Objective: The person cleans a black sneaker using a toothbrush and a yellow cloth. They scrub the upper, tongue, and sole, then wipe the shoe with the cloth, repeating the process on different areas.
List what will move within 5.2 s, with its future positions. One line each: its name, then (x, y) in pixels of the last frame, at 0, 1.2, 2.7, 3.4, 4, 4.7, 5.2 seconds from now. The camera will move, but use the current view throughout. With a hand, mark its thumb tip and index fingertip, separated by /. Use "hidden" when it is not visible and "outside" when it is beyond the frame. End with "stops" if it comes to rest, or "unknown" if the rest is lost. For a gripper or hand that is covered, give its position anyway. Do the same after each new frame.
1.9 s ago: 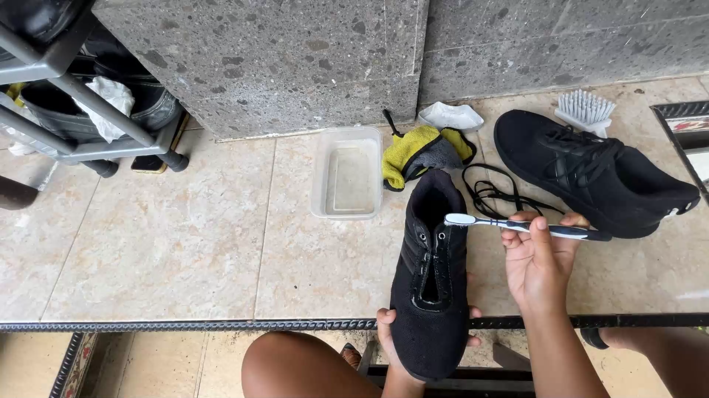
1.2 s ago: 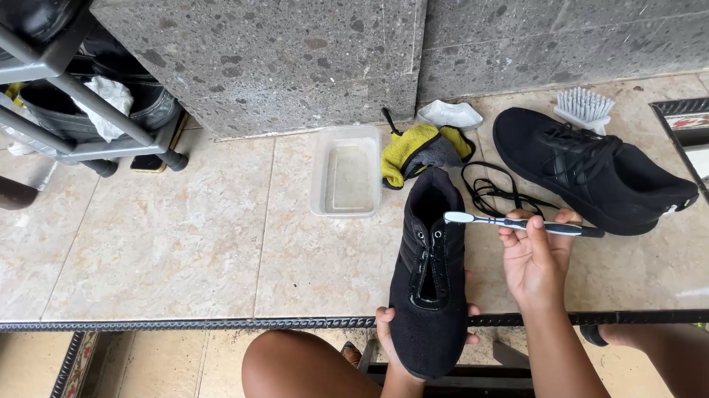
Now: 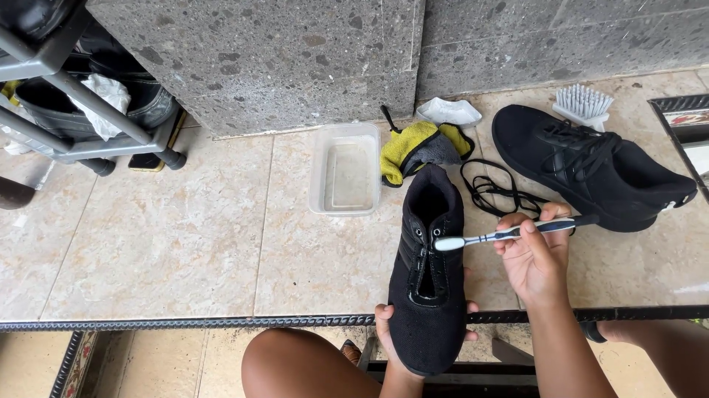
black sneaker without laces: (428, 274) (432, 273) (441, 276) (403, 277) (416, 274) (427, 272) (425, 272)
white and dark blue toothbrush: (516, 232) (514, 238) (569, 197) (483, 170) stops
yellow and grey cloth: (424, 149) (424, 149) (424, 149) (424, 149) (412, 144) (495, 204) (500, 203)
left hand: (387, 305)/(443, 266) (408, 317)/(439, 287) (427, 315)/(452, 292) (363, 318)/(415, 281) unknown
right hand: (526, 224)/(543, 221) (523, 230)/(539, 222) (604, 199)/(597, 201) (472, 152)/(460, 142) (416, 141)/(435, 147) (504, 179)/(491, 158) (499, 242)/(456, 241)

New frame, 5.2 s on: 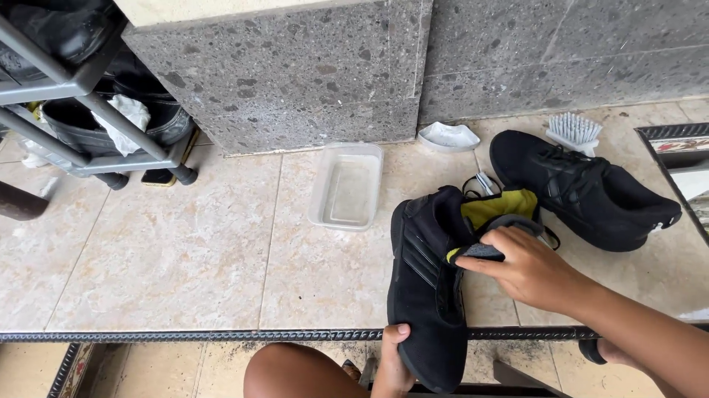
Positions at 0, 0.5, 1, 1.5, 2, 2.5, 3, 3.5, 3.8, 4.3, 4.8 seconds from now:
black sneaker without laces: (429, 287) (451, 266) (455, 268) (454, 282) (450, 288) (446, 288) (447, 288) (447, 289) (447, 288) (440, 292) (443, 296)
yellow and grey cloth: (501, 221) (501, 227) (497, 214) (493, 215) (492, 220) (498, 227) (504, 234) (516, 251) (515, 252) (521, 250) (522, 242)
left hand: (405, 326)/(430, 305) (427, 260)/(410, 226) (440, 216)/(425, 236) (434, 225)/(420, 248) (431, 228)/(417, 250) (432, 228)/(416, 251) (430, 228)/(415, 250) (433, 228)/(416, 250) (429, 227)/(412, 248) (431, 230)/(414, 254) (453, 239)/(440, 262)
right hand: (500, 258)/(459, 257) (501, 243)/(497, 211) (494, 237)/(458, 238) (500, 244)/(444, 251) (498, 254)/(442, 263) (494, 272)/(439, 272) (502, 279)/(443, 277) (501, 293)/(447, 300) (502, 301)/(454, 314) (510, 292)/(466, 308) (500, 271)/(471, 279)

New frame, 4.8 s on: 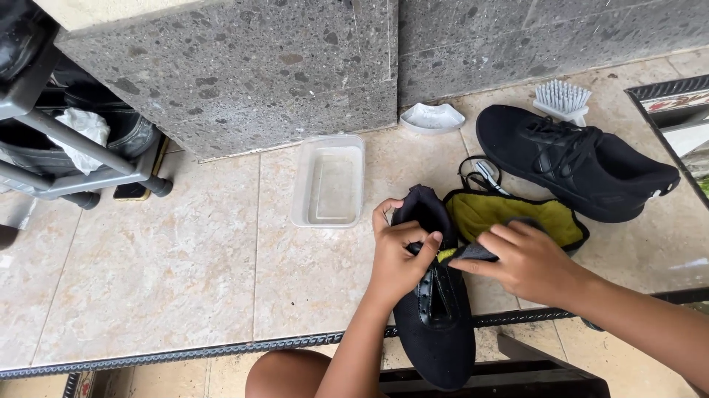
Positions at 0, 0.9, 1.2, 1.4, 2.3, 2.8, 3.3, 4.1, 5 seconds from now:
black sneaker without laces: (433, 292) (434, 292) (434, 295) (434, 295) (436, 293) (440, 290) (438, 289) (446, 282) (439, 272)
white and dark blue toothbrush: (494, 184) (494, 184) (494, 184) (494, 184) (494, 184) (494, 184) (494, 184) (520, 205) (395, 189)
yellow and grey cloth: (512, 224) (509, 221) (510, 223) (514, 232) (510, 222) (510, 221) (513, 174) (408, 145) (408, 145)
left hand: (439, 231)/(428, 256) (439, 229)/(430, 258) (439, 230)/(429, 259) (437, 230)/(428, 263) (438, 229)/(435, 255) (442, 227)/(431, 256) (416, 223)/(403, 254) (442, 238)/(438, 247) (400, 219)/(415, 216)
right hand: (491, 257)/(462, 267) (496, 251)/(453, 261) (497, 260)/(459, 269) (490, 279)/(451, 291) (499, 252)/(455, 257) (493, 249)/(458, 262) (523, 154)/(517, 98) (515, 208)/(529, 210) (414, 194)/(398, 183)

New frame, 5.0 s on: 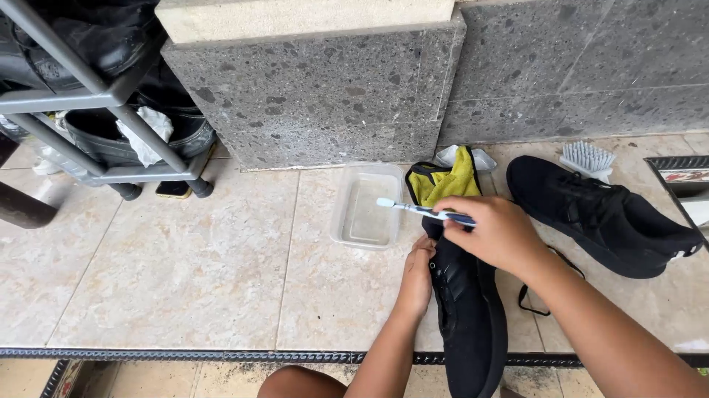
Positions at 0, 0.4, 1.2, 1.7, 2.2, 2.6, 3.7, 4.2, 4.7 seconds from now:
black sneaker without laces: (468, 304) (465, 303) (463, 303) (460, 305) (453, 301) (418, 299) stops
white and dark blue toothbrush: (449, 216) (436, 218) (433, 206) (553, 193) (576, 249) (575, 250) (537, 270) (498, 294) (522, 286)
left hand: (434, 248)/(448, 248) (433, 247)/(451, 245) (430, 249)/(440, 255) (428, 246)/(431, 252) (421, 251)/(418, 261) (399, 247)/(405, 248) (357, 280)/(362, 285) (370, 265)/(376, 273) (397, 239)/(403, 250)
right hand: (454, 225)/(440, 214) (434, 226)/(422, 219) (432, 208)/(423, 203) (569, 216)/(577, 201) (620, 235)/(612, 236) (622, 236)/(611, 235) (553, 243)/(544, 241) (509, 259)/(498, 256) (531, 252)/(522, 248)

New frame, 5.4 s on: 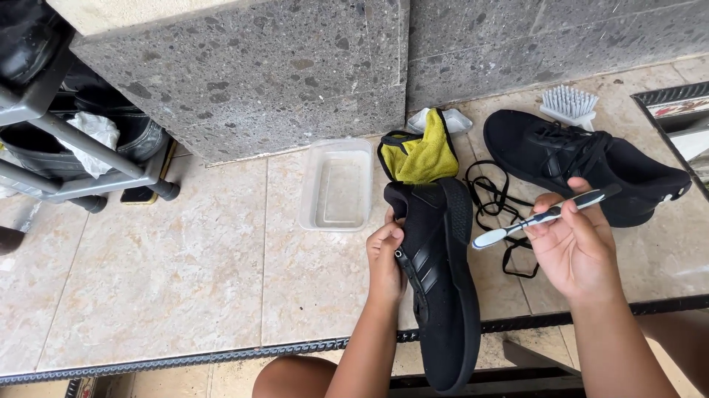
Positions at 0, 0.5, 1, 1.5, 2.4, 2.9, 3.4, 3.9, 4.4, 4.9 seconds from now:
black sneaker without laces: (440, 282) (444, 283) (458, 288) (458, 285) (458, 288) (457, 287) stops
white and dark blue toothbrush: (547, 216) (541, 219) (535, 218) (514, 220) (515, 217) (525, 213) (522, 212) (503, 218) (500, 219) (506, 216)
left hand: (403, 231)/(406, 244) (406, 225)/(410, 239) (420, 224)/(438, 237) (423, 222)/(420, 248) (423, 221)/(429, 244) (423, 222)/(423, 248) (423, 222)/(428, 246) (421, 221)/(429, 251) (419, 221)/(431, 248) (418, 221)/(431, 245)
right hand: (568, 206)/(572, 186) (557, 209)/(566, 197) (534, 220)/(554, 196) (508, 222)/(525, 201) (508, 221)/(526, 203) (519, 213)/(539, 200) (513, 214)/(531, 200) (499, 216)/(519, 201) (498, 216)/(516, 201) (505, 212)/(523, 198)

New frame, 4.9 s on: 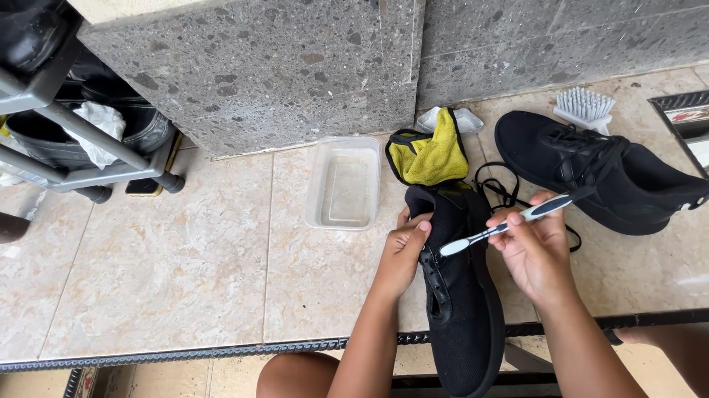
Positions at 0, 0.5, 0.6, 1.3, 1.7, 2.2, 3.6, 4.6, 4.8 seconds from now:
black sneaker without laces: (460, 290) (457, 291) (457, 290) (457, 292) (457, 291) (456, 293) (444, 287) (453, 290) (462, 289)
white and dark blue toothbrush: (517, 220) (533, 212) (544, 209) (524, 218) (512, 227) (509, 228) hidden (528, 219) (528, 219)
yellow and grey cloth: (428, 151) (428, 151) (428, 151) (428, 151) (428, 151) (428, 151) (428, 155) (457, 217) (466, 205)
left hand: (426, 223)/(439, 247) (424, 224)/(436, 250) (425, 223)/(437, 249) (424, 224)/(438, 246) (424, 225)/(439, 242) (422, 225)/(438, 241) (409, 221)/(425, 224) (414, 221)/(436, 224) (421, 221)/(443, 230)
right hand: (516, 216)/(535, 202) (533, 207)/(553, 197) (540, 205)/(561, 196) (523, 212)/(543, 202) (506, 223)/(528, 210) (506, 223)/(527, 211) (459, 166)/(474, 159) (471, 246)/(446, 236) (479, 239)/(459, 216)

